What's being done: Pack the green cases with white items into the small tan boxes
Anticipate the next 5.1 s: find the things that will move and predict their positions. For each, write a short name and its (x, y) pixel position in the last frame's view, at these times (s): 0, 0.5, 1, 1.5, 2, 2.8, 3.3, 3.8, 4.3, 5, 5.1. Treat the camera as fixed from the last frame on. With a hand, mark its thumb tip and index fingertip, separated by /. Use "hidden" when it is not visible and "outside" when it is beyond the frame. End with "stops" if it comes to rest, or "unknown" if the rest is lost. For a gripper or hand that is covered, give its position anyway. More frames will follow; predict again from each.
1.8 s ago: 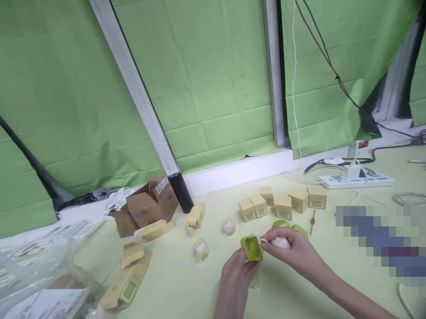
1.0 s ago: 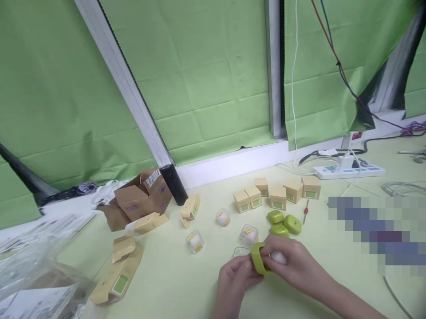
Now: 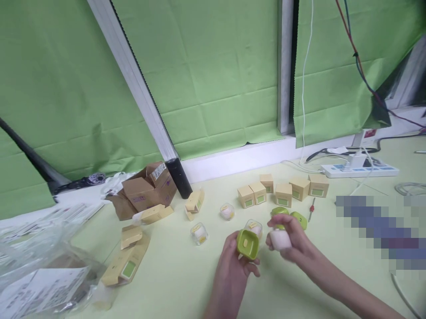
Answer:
green case: (248, 245) (258, 252) (256, 251) (254, 251) (252, 250) (257, 265) (255, 266) (254, 268) (285, 214) hidden hidden
pinkish-white item: (280, 239) (275, 240) (264, 269) (263, 269) (258, 260) hidden hidden hidden hidden hidden hidden
clear plastic container: (244, 247) (244, 247) (244, 247) (244, 247) (244, 247) (246, 260) (252, 277) (264, 245) (275, 216) hidden hidden
small tan box: (195, 202) (195, 202) (195, 202) (195, 202) (195, 202) (195, 202) (195, 202) (195, 200) (262, 249) (265, 256) (263, 256)
left hand: (237, 240)/(244, 233) (247, 244)/(265, 245) (257, 257)/(266, 256) (259, 263)/(268, 251) (243, 247)/(246, 230) (256, 293)/(250, 248) (234, 261)/(233, 232) (198, 195)/(194, 192) (264, 269)/(252, 218) (265, 264)/(257, 234) (261, 259)/(256, 234)
right hand: (276, 246)/(272, 222) (270, 252)/(265, 232) (268, 277)/(246, 260) (266, 280)/(248, 274) (263, 276)/(251, 241) (267, 281)/(256, 259) (267, 285)/(260, 274) (265, 288)/(253, 270) (278, 214)/(267, 212) (268, 227)/(270, 244) (271, 226)/(266, 238)

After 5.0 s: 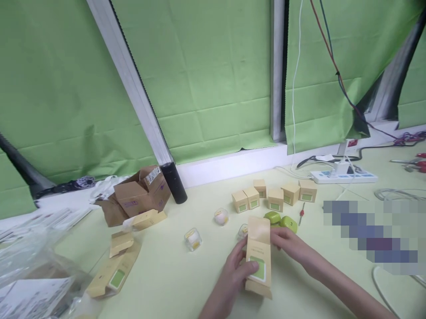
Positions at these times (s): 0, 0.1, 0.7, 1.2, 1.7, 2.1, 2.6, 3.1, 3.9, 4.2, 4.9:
small tan box: (258, 260) (255, 259) (241, 246) (256, 257) (252, 254) (257, 258) (259, 263) (224, 203) stops
green case: (276, 234) (276, 234) (276, 234) (276, 234) (276, 234) (276, 234) (276, 234) (276, 234) (276, 234) (276, 234) (262, 239)
pinkish-white item: (221, 217) (221, 217) (221, 217) (221, 217) (221, 217) (221, 217) (221, 217) (221, 217) (228, 244) (232, 259) (251, 277)
clear plastic container: (221, 217) (221, 217) (221, 217) (221, 217) (221, 217) (221, 217) (221, 217) (221, 217) (228, 244) (231, 259) (251, 277)
small tan box: (114, 275) (114, 275) (114, 275) (114, 275) (114, 275) (114, 275) (114, 275) (114, 275) (153, 272) (160, 268) (179, 259)
small tan box with open flaps: (122, 243) (122, 243) (122, 243) (122, 243) (122, 243) (122, 243) (122, 243) (122, 243) (144, 249) (147, 254) (160, 248)
left hand: (258, 268)/(251, 239) (254, 262)/(249, 239) (243, 247)/(240, 241) (259, 279)/(251, 246) (256, 272)/(248, 248) (258, 275)/(244, 243) (261, 279)/(252, 250) (185, 233)/(178, 220) (178, 247)/(177, 235) (197, 235)/(189, 223) (275, 219)/(276, 224)
right hand: (261, 231)/(262, 248) (264, 230)/(259, 242) (258, 264)/(249, 259) (261, 243)/(257, 232) (258, 247)/(251, 237) (255, 242)/(254, 245) (256, 244)/(253, 239) (228, 205)/(224, 191) (217, 233)/(213, 227) (238, 263)/(232, 262) (274, 232)/(269, 230)

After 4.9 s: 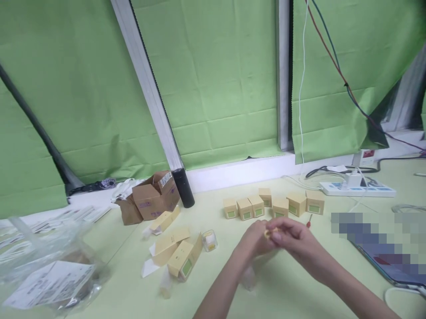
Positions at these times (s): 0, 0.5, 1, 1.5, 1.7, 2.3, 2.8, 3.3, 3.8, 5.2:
green case: (263, 247) (253, 249) (254, 255) (256, 266) (256, 268) (229, 241) (228, 242) (234, 247) (227, 257) (248, 287)
pinkish-white item: (248, 278) (248, 278) hidden hidden hidden (246, 275) (256, 245) (261, 262) (262, 264) (252, 276)
clear plastic container: (248, 278) (248, 278) (248, 278) (246, 277) (246, 276) (244, 275) (255, 243) (257, 264) (259, 269) (270, 304)
left hand: (276, 227)/(278, 232) (251, 252)/(258, 250) (252, 256)/(256, 254) (259, 265)/(255, 268) (256, 270)/(250, 268) (220, 238)/(226, 237) (220, 238)/(226, 235) (225, 240)/(233, 240) (224, 242)/(225, 244) (245, 258)/(257, 269)
right hand: (272, 237)/(267, 236) (257, 249)/(252, 250) (258, 252)/(255, 258) (260, 263)/(254, 260) (260, 291)/(247, 247) (248, 302)/(235, 253) (265, 229)/(247, 239) (253, 271)/(257, 260) (254, 286)/(258, 263) (255, 283)/(245, 274)

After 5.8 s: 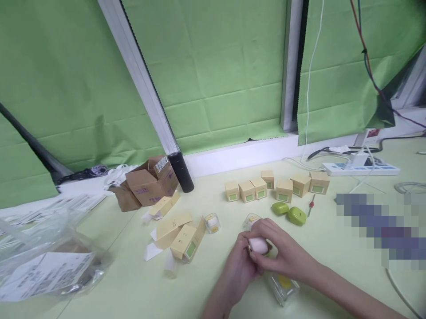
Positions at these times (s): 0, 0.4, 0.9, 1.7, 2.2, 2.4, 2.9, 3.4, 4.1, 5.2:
green case: (252, 253) (260, 235) (269, 215) (267, 220) (257, 249) (255, 248) (259, 252) (271, 210) hidden hidden
pinkish-white item: (258, 245) (258, 252) (265, 241) (274, 226) hidden hidden hidden hidden hidden hidden
clear plastic container: (283, 286) (283, 286) (283, 286) (264, 255) (249, 256) (248, 256) (258, 265) (260, 214) (257, 276) hidden
small tan box: (187, 242) (187, 242) (187, 242) (187, 242) (187, 242) (187, 242) (188, 235) (275, 264) (255, 251) (246, 241)
left hand: (251, 239)/(255, 239) (251, 240)/(258, 236) (280, 286)/(269, 242) (272, 266)/(262, 246) (265, 266)/(247, 234) (266, 269)/(248, 235) (191, 241)/(188, 226) (271, 267)/(253, 236) (249, 230)/(255, 229) (241, 228)/(246, 232)
right hand: (260, 254)/(248, 246) (258, 259)/(244, 251) (275, 211)/(264, 202) (271, 212)/(262, 209) (263, 259)/(253, 242) (264, 260)/(247, 242) (266, 269)/(256, 253) (268, 212)/(260, 209) (266, 219)/(256, 223) (257, 264)/(247, 264)

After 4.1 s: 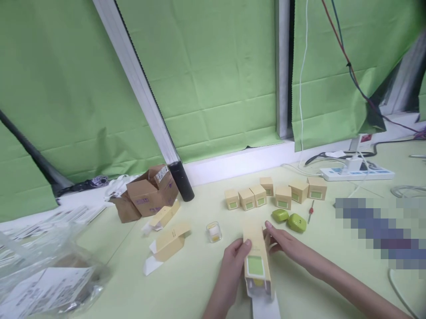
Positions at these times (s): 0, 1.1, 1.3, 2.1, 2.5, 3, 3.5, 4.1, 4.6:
small tan box: (256, 261) (248, 250) (250, 252) (259, 253) (260, 254) (250, 239) (236, 207) stops
green case: (280, 215) (280, 215) (280, 215) (280, 215) (280, 215) (280, 215) (280, 215) (280, 215) (263, 203)
white item: (214, 232) (214, 232) (214, 232) (214, 232) (214, 232) (214, 232) (211, 235) (275, 238) (276, 252)
clear plastic container: (214, 232) (214, 232) (214, 232) (214, 232) (214, 232) (214, 232) (211, 235) (276, 239) (276, 254)
small tan box with open flaps: (169, 244) (169, 244) (169, 244) (169, 244) (169, 244) (169, 244) (177, 237) (173, 242) (173, 242)
left hand: (249, 240)/(256, 238) (241, 237)/(247, 242) (242, 237)/(247, 238) (264, 270)/(249, 247) (265, 274)/(252, 243) (218, 247)/(215, 233) (177, 247)/(174, 233) (268, 219)/(266, 207) (270, 209)/(265, 198)
right hand: (266, 227)/(256, 232) (258, 275)/(248, 275) (258, 267)/(249, 250) (259, 241)/(253, 239) (255, 241)/(253, 242) (255, 237)/(247, 217) (215, 236)/(208, 223) (277, 226)/(260, 238) (270, 261)/(271, 250)

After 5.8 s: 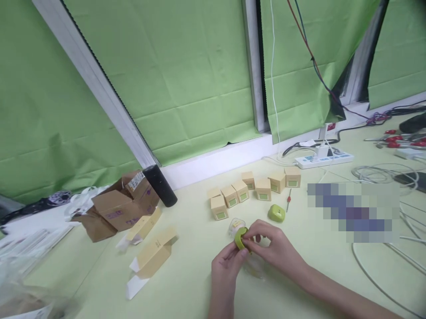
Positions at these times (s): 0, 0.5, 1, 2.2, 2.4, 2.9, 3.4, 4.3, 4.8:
green case: (242, 239) (246, 242) (252, 251) (245, 250) (211, 243) (226, 241) (225, 241) (235, 264) (234, 264)
white item: hidden hidden hidden hidden (253, 265) (261, 233) (256, 249) (237, 259) (238, 260)
clear plastic container: (256, 268) (256, 268) (256, 268) (256, 268) (251, 265) (258, 231) (239, 294) stops
left hand: (248, 250)/(245, 238) (246, 251)/(249, 242) (250, 257)/(248, 256) (226, 246)/(231, 254) (202, 237)/(204, 242) (219, 237)/(227, 234) (217, 237)/(223, 230) (233, 246)/(248, 252) (234, 248)/(247, 245)
right hand: (245, 240)/(244, 243) (249, 242)/(249, 251) (253, 250)/(255, 258) (249, 270)/(244, 236) (251, 283)/(240, 248) (260, 217)/(250, 230) (253, 252)/(247, 244) (248, 265)/(225, 253) (247, 268)/(225, 257)

